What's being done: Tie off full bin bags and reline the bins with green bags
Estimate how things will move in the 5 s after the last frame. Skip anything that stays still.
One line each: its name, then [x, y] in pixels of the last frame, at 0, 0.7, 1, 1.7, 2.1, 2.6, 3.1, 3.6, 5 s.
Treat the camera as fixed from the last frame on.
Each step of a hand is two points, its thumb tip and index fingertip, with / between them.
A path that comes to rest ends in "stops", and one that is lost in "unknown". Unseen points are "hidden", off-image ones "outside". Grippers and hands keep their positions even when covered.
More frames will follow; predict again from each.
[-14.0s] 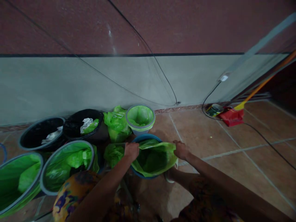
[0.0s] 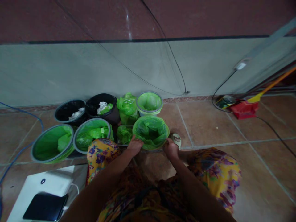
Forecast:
left hand: [140, 145]/[141, 147] [141, 149]/[144, 149] [140, 149]/[142, 148] [139, 148]/[142, 148] [139, 148]/[142, 147] [136, 146]/[140, 145] [147, 152]/[150, 147] unknown
right hand: [167, 143]/[165, 141] [159, 145]/[158, 148] [160, 143]/[160, 145] [158, 145]/[158, 147] [150, 147]/[148, 145] [149, 153]/[149, 147] [166, 148]/[162, 144] [162, 142]/[160, 143] [155, 150]/[152, 151]

